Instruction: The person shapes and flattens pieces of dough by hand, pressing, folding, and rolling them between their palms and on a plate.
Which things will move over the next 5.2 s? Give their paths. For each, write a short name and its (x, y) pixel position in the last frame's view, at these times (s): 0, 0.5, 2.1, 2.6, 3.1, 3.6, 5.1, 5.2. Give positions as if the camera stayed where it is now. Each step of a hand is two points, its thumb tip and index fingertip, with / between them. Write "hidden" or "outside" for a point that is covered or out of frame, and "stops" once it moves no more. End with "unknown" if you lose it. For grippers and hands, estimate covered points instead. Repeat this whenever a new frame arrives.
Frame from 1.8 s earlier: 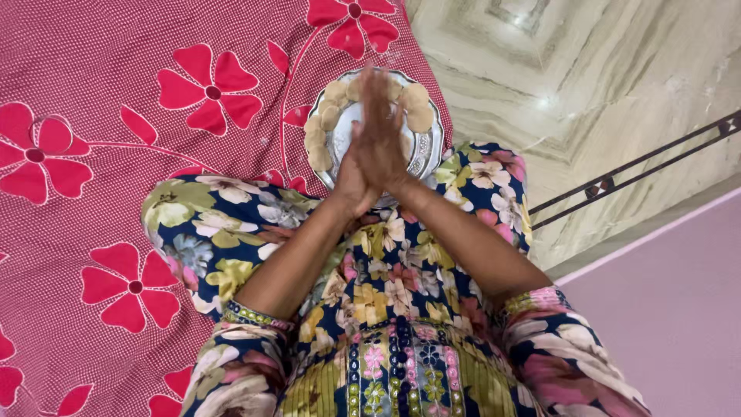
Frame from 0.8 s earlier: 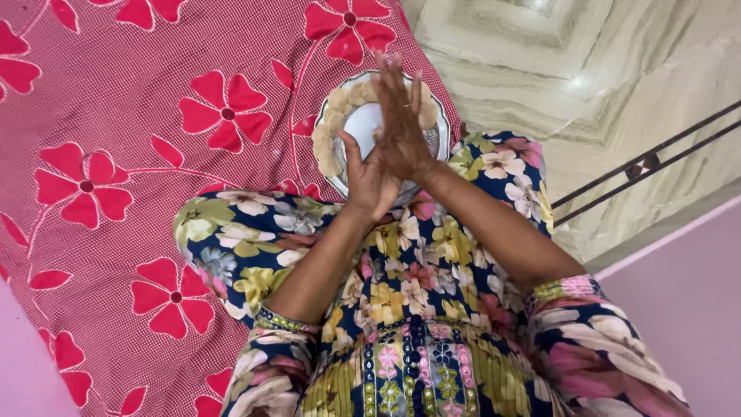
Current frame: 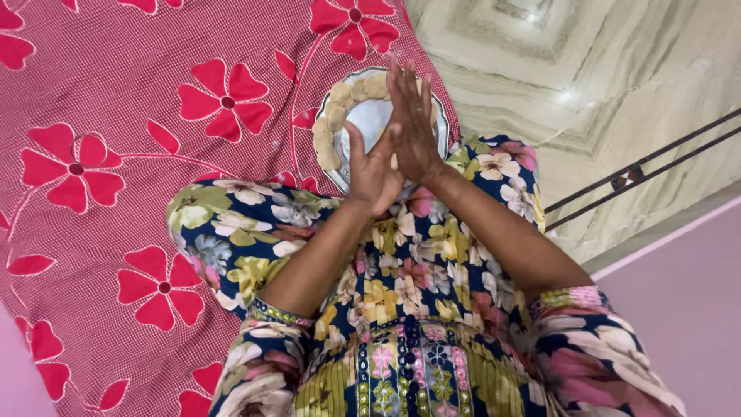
left hand: (345, 132)/(399, 128) (346, 154)/(334, 89) (398, 190)/(382, 102) (400, 184)/(388, 89) (369, 136)/(381, 96) (368, 130)/(398, 111) (379, 132)/(399, 138) (379, 135)/(397, 137)
right hand: (382, 137)/(387, 86) (413, 160)/(389, 105) (472, 132)/(438, 85) (442, 147)/(440, 83) (404, 164)/(403, 103) (393, 107)/(382, 78) (405, 136)/(405, 131) (405, 138)/(405, 134)

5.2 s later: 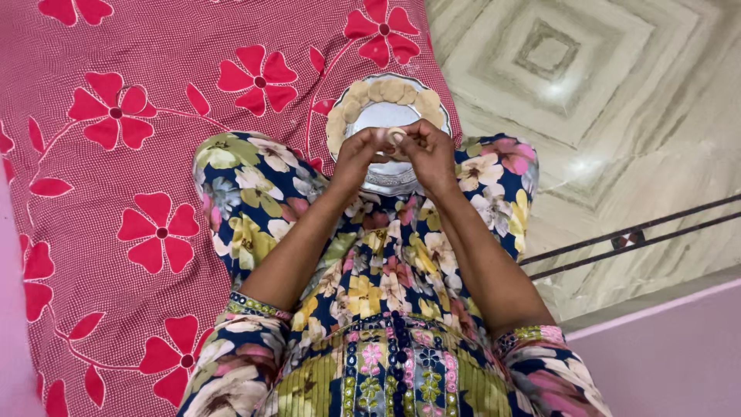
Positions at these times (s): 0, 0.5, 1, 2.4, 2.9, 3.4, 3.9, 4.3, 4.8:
small beige dough piece: (395, 136) (401, 137) (397, 128) (415, 127) (416, 131) (410, 136) (410, 137) (399, 151) (393, 158)
left hand: (372, 130)/(390, 137) (393, 140)/(396, 136) (396, 127)/(390, 118) (408, 152)/(405, 124) (522, 306)/(522, 291) (532, 336)/(547, 325) (473, 314)/(478, 309) (396, 155)/(390, 143) (388, 159)/(390, 157)
right hand: (398, 139)/(399, 136) (409, 132)/(400, 134) (401, 136)/(404, 124) (418, 130)/(417, 127) (418, 133)/(421, 127) (407, 138)/(408, 135) (410, 140)/(412, 128) (403, 156)/(400, 145) (397, 160)/(394, 151)

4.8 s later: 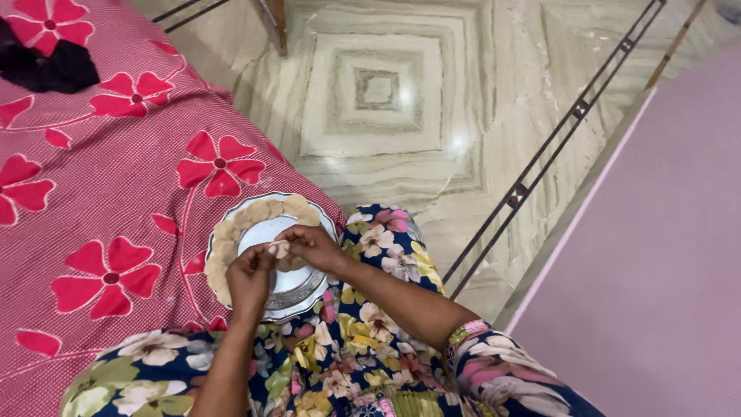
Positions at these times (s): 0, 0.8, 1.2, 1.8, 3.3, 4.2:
left hand: (274, 252)/(277, 248) (279, 251)/(281, 246) (275, 249)/(275, 240) (277, 250)/(274, 239) (279, 250)/(279, 243) (287, 267)/(279, 246)
right hand: (283, 249)/(277, 241) (291, 248)/(288, 237) (288, 247)/(336, 191) (264, 307)/(253, 261) (286, 265)/(292, 246) (292, 253)/(290, 257)

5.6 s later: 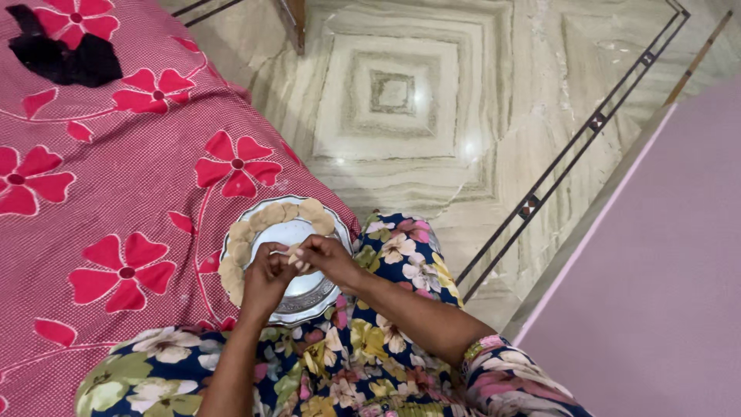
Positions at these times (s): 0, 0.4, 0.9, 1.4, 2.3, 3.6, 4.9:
left hand: (298, 267)/(285, 251) (297, 266)/(293, 271) (281, 256)/(281, 250) (283, 255)/(286, 253) (280, 254)/(286, 253) (287, 255)/(291, 253) (273, 257)/(278, 257)

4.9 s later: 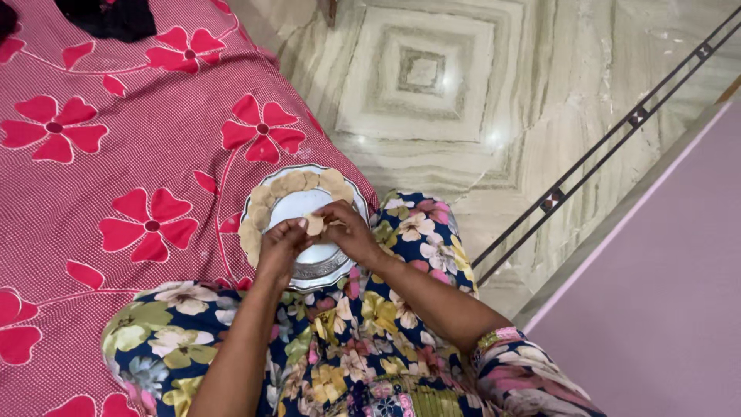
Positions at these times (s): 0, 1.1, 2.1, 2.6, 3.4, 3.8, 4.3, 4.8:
small beige dough piece: (314, 225) (314, 222) (315, 224) (315, 223) (322, 222) (323, 216) (323, 215) (319, 201)
left hand: (303, 223)/(307, 224) (313, 229)/(315, 226) (310, 225)/(314, 222) (307, 225)/(311, 221) (319, 229)/(317, 226) (318, 226)/(317, 219) (319, 218)/(320, 219) (304, 201)/(312, 200)
right hand: (328, 232)/(316, 220) (320, 218)/(316, 221) (319, 225)/(316, 219) (323, 224)/(319, 221) (323, 217)/(321, 219) (325, 209)/(320, 213) (327, 212)/(321, 211) (330, 204)/(328, 198)

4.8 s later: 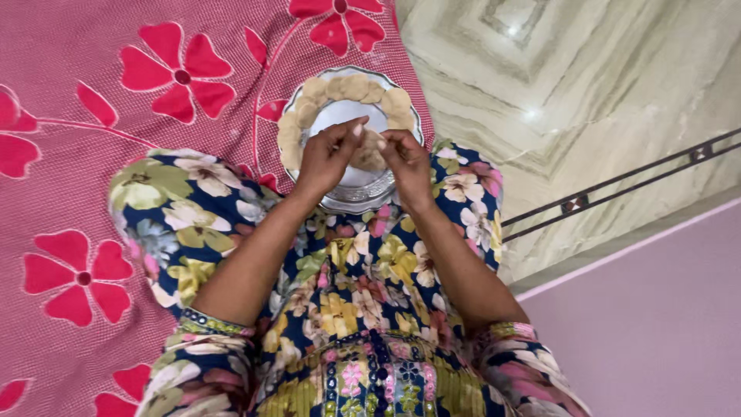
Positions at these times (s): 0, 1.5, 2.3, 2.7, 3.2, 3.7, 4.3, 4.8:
small beige dough piece: (370, 138) (375, 152) (374, 156) (372, 154) (371, 151) (371, 150) (333, 141) (357, 138)
left hand: (357, 132)/(362, 134) (373, 154)/(370, 152) (376, 167)/(368, 164) (374, 162)/(369, 159) (370, 149)/(368, 156) (361, 146)/(361, 141) (331, 146)/(333, 128) (350, 137)/(350, 135)
right hand: (381, 145)/(380, 138) (381, 155)/(380, 142) (378, 157)/(376, 155) (379, 149)/(377, 143) (385, 148)/(378, 143) (378, 156)/(377, 144) (408, 99)/(415, 71) (366, 145)/(369, 132)

